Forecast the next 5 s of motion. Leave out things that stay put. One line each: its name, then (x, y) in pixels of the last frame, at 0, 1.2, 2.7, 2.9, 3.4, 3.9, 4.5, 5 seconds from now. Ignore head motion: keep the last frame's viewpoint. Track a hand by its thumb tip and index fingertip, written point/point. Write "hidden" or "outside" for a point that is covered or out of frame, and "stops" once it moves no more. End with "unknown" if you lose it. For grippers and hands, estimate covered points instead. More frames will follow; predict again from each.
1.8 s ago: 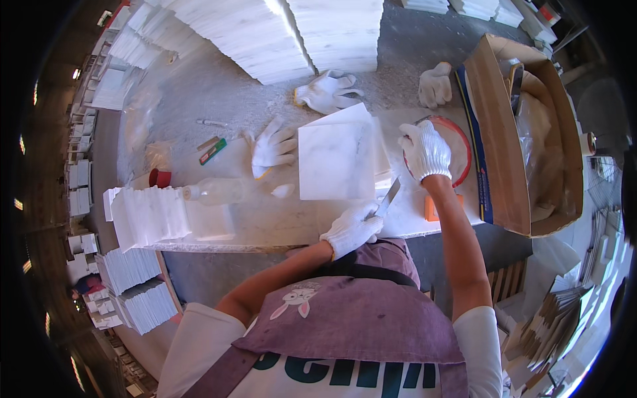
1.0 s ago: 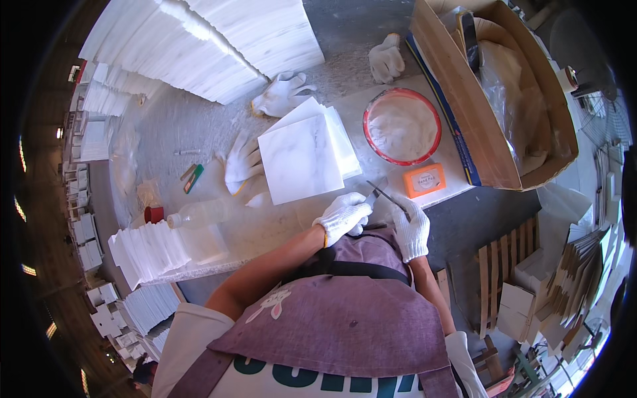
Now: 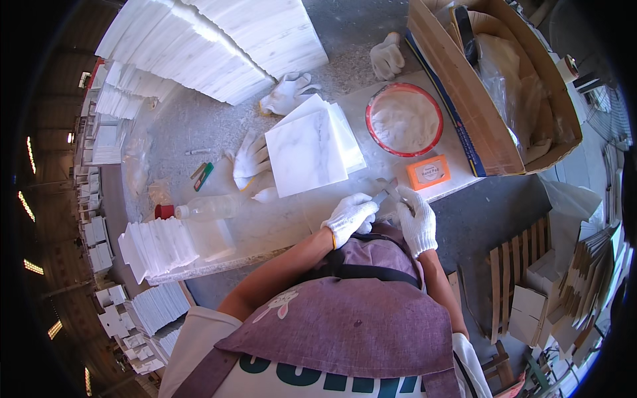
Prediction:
flat metal scraper blade: (390, 191) (369, 189) (386, 184) (374, 191) (375, 193) (375, 190) stops
right hand: (403, 204)/(404, 189) (382, 208)/(382, 195) (397, 197)/(393, 186) (394, 202)/(388, 190) stops

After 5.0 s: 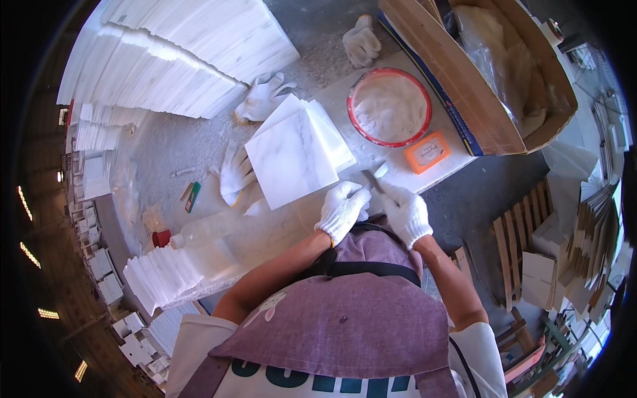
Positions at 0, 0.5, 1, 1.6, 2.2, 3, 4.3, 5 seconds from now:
flat metal scraper blade: (378, 173) (387, 178) (396, 182) (410, 180) (413, 188) (386, 188) stops
flat metal scraper blade: (372, 181) (379, 184) (385, 187) (414, 159) (393, 176) (398, 185) (393, 183) (396, 178)
left hand: (368, 190)/(366, 195) (374, 195)/(373, 188) (376, 198)/(377, 195) (386, 197)/(384, 189) (397, 198)/(393, 197) (379, 199)/(376, 181) (378, 199)/(376, 197) (377, 198)/(374, 191)
right hand: (389, 194)/(384, 180) (408, 187)/(404, 171) (405, 202)/(402, 188) (413, 194)/(423, 169) (409, 202)/(407, 187) (404, 203)/(405, 181) (402, 196)/(398, 179) (402, 195)/(397, 179)

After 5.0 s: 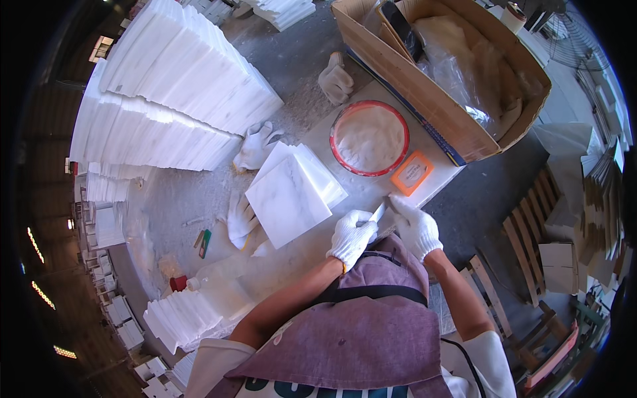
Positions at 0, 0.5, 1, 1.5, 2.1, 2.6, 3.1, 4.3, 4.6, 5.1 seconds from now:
flat metal scraper blade: (378, 213) (380, 209) (393, 208) (389, 201) (341, 142) stops
flat metal scraper blade: (389, 203) (393, 202) (401, 201) (409, 199) (405, 186) (389, 148) hidden (379, 152) stops
gray-veined white marble tile: (288, 201) (288, 201) (288, 201) (288, 201) (288, 201) (288, 201) (288, 201) (295, 193) (344, 83) (458, 82)
left hand: (374, 225)/(371, 218) (369, 219)/(368, 210) (374, 224)/(376, 219) (370, 215)/(373, 205) (333, 145)/(329, 137) (333, 226)/(319, 197) (316, 257)/(313, 262) (312, 231)/(324, 234) (392, 203)/(398, 189) (469, 204)/(461, 188)
right hand: (396, 218)/(390, 204) (401, 216)/(397, 199) (399, 225)/(393, 211) (409, 210)/(414, 185) (417, 201)/(415, 181) (399, 149)/(395, 143) (349, 205)/(334, 172) (339, 204)/(332, 203) (441, 110)/(428, 93) (558, 144)/(541, 111)

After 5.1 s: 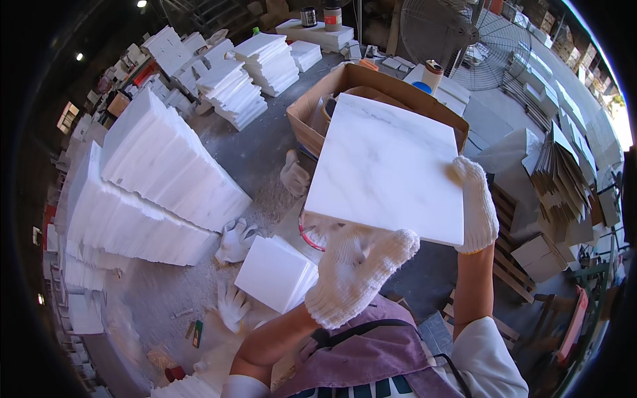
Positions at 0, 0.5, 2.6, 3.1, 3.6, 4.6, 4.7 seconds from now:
flat metal scraper blade: (306, 230) (306, 230) (306, 230) (309, 241) (311, 252) (306, 276) (314, 267)
gray-veined white marble tile: (388, 169) (406, 178) (284, 289) stops
left hand: (408, 242)/(405, 236) (424, 270)/(414, 252) (283, 312)/(289, 324) (286, 318)/(291, 327) (310, 314)/(298, 304) (309, 316)/(308, 300) (311, 316)/(309, 299)
right hand: (472, 178)/(455, 160) (473, 186)/(448, 175) (323, 278)/(331, 276) (308, 230)/(308, 226) (330, 240)/(329, 233) (323, 266)/(315, 262) (331, 259)/(322, 255)

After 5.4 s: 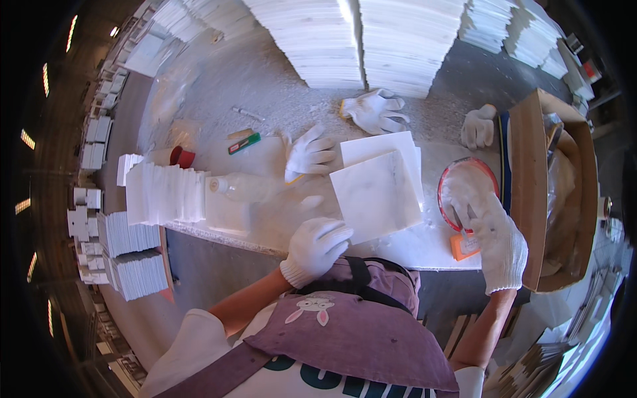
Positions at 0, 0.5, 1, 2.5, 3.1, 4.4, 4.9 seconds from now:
white work glove with yellow cuff: (308, 154) (297, 156) (308, 108) (412, 274) (412, 268) (422, 267) (418, 222)
clear plastic bottle: (243, 188) (243, 188) (240, 184) (366, 192) (369, 190) (255, 170) (255, 170)
left hand: (345, 242)/(350, 230) (267, 231)/(249, 222) (258, 188)/(223, 179) (346, 200)/(379, 174) (351, 200)/(382, 170) (296, 238)/(283, 214) (369, 233)/(387, 224)
right hand: (475, 221)/(485, 196) (297, 173)/(292, 163) (321, 100)/(330, 98) (428, 274)/(438, 251) (429, 266)/(444, 242) (433, 257)/(440, 239) (419, 230)/(420, 220)

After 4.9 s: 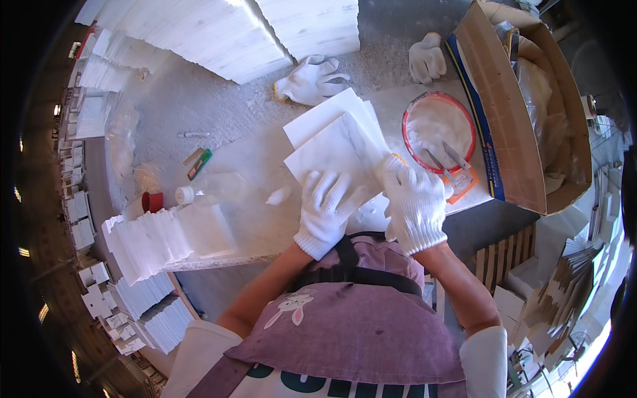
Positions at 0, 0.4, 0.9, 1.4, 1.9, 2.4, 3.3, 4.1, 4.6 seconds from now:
white work glove with yellow cuff: (393, 179) (387, 167) (394, 164) (396, 185) (386, 159) (394, 184) (385, 159) (388, 162) (396, 188)
right hand: (397, 188)/(393, 177) (388, 175)/(384, 165) (398, 177)/(393, 167) (400, 196)/(396, 186) (390, 185)/(390, 163) (394, 214)/(394, 187) (386, 200)/(385, 168) (386, 198)/(386, 166) (395, 208)/(396, 189)

